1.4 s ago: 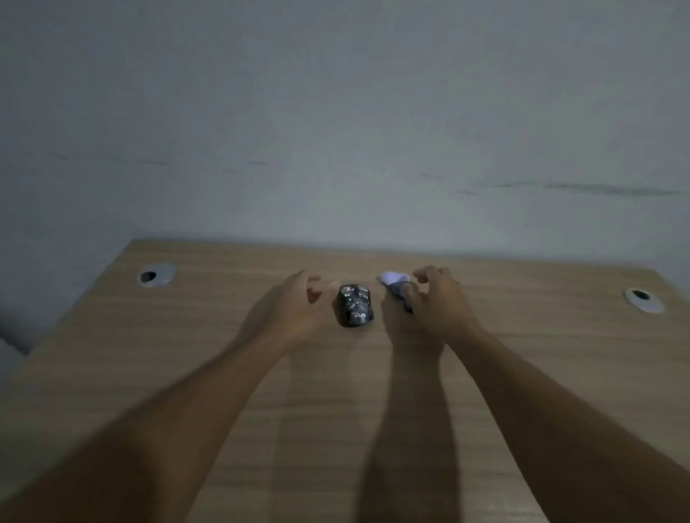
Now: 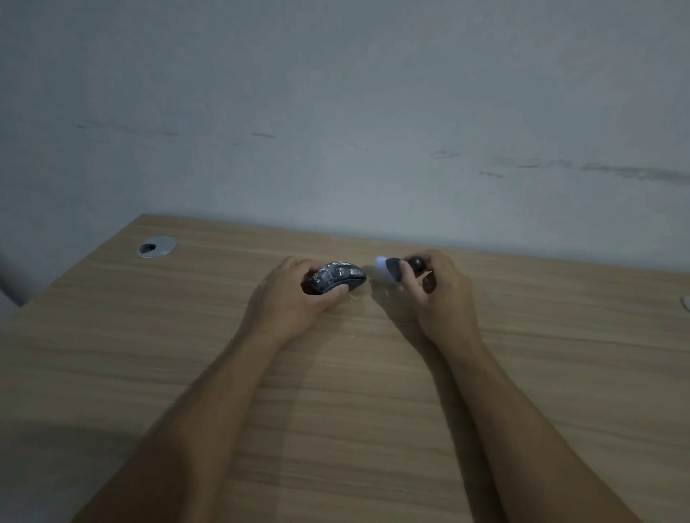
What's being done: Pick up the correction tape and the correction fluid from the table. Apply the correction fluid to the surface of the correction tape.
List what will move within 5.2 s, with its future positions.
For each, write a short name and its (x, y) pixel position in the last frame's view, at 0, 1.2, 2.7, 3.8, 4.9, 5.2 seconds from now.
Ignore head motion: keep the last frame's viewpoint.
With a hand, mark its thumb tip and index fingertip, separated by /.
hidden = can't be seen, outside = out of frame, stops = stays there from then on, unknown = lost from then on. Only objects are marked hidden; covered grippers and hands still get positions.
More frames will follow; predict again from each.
black-handled brush with lavender bristles: (400, 267) (381, 269) (396, 265) (396, 263) (384, 265) (377, 270)
left hand: (347, 288)/(330, 274) (345, 284)/(333, 263) (348, 293)/(340, 261) (348, 288)/(334, 257) (339, 285)/(327, 257) (339, 284)/(328, 255)
right hand: (404, 267)/(408, 267) (395, 263)/(393, 266) (407, 256)/(407, 256) (410, 256)/(406, 260) (398, 258)/(395, 258) (388, 263)/(387, 263)

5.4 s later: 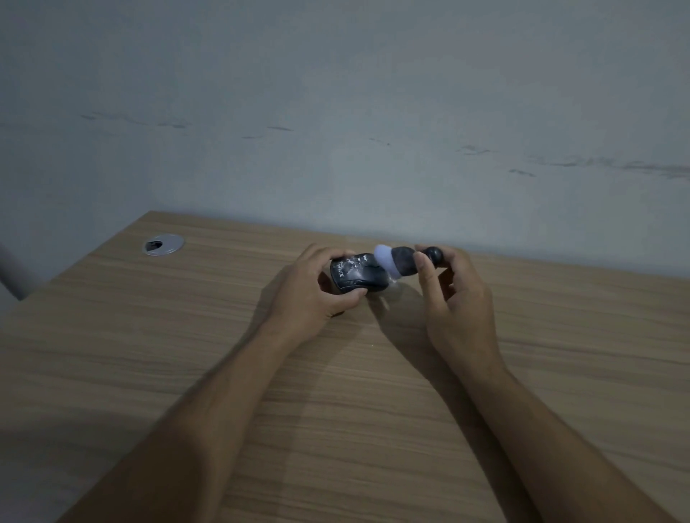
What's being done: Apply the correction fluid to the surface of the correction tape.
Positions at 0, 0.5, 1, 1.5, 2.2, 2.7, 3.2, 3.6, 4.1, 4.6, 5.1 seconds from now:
black-handled brush with lavender bristles: (408, 260) (405, 258) (394, 268) (410, 268) (394, 256) (387, 260) (369, 267) (386, 258) (382, 261) (406, 260) (407, 256)
right hand: (424, 259)/(422, 255) (423, 259)/(422, 251) (414, 264)/(412, 262) (427, 262)/(423, 263) (412, 262)/(412, 254) (406, 263)/(408, 255) (391, 274)/(391, 261) (405, 267)/(405, 257) (403, 268)/(402, 258) (422, 260)/(420, 261) (425, 258)/(421, 258)

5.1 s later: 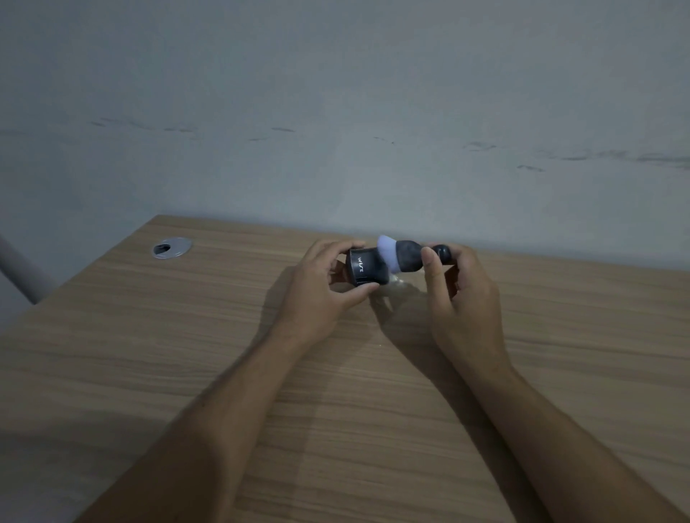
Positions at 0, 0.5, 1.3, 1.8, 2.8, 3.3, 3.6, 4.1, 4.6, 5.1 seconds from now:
black computer mouse: (368, 266) (371, 270) (370, 267) (369, 259) (354, 254) (357, 256) (361, 256) (367, 255) (370, 262) (359, 265)
black-handled brush with lavender bristles: (413, 254) (416, 253) (418, 258) (419, 261) (403, 261) (408, 255) (419, 268) (421, 250) (412, 255) (385, 249)
left hand: (375, 286)/(361, 244) (371, 290)/(370, 243) (365, 286)/(370, 237) (376, 277)/(359, 238) (372, 271)/(349, 243) (365, 269)/(351, 245) (365, 271)/(351, 241) (370, 275)/(357, 235) (378, 281)/(366, 239) (356, 286)/(359, 241)
right hand: (432, 256)/(428, 256) (432, 257)/(430, 250) (434, 258)/(432, 256) (435, 261)/(430, 259) (421, 264)/(417, 255) (426, 259)/(423, 255) (432, 261)/(430, 264) (440, 252)/(435, 254) (429, 256)/(423, 256) (405, 264)/(403, 245)

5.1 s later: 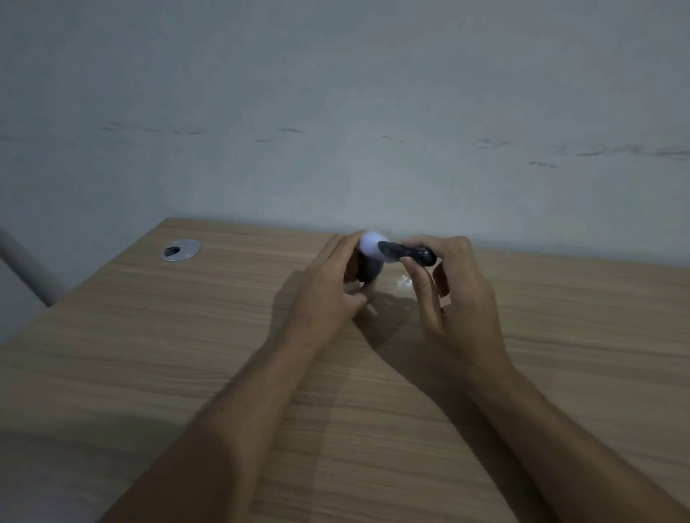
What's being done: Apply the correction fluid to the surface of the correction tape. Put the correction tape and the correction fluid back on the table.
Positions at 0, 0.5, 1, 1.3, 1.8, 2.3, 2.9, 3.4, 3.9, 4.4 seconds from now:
black computer mouse: (369, 266) (365, 256) (368, 252) (373, 258) (381, 263) (386, 262) (367, 264) (356, 274) (345, 292) (351, 310)
black-handled brush with lavender bristles: (396, 250) (395, 261) (400, 263) (416, 261) (426, 254) (438, 254) (410, 270) (403, 279) (447, 300) (444, 312)
left hand: (366, 287)/(369, 242) (371, 279)/(363, 235) (377, 279)/(362, 234) (386, 282)/(366, 239) (381, 284)/(379, 238) (378, 284)/(380, 236) (380, 289)/(360, 252) (386, 298)/(343, 274) (368, 307)/(325, 287) (360, 286)/(318, 288)
right hand: (416, 265)/(414, 246) (411, 271)/(413, 258) (418, 266)/(417, 257) (431, 264)/(430, 257) (442, 254)/(442, 249) (452, 252)/(449, 249) (432, 266)/(425, 267) (424, 283)/(418, 276) (441, 308)/(440, 287) (435, 333)/(434, 301)

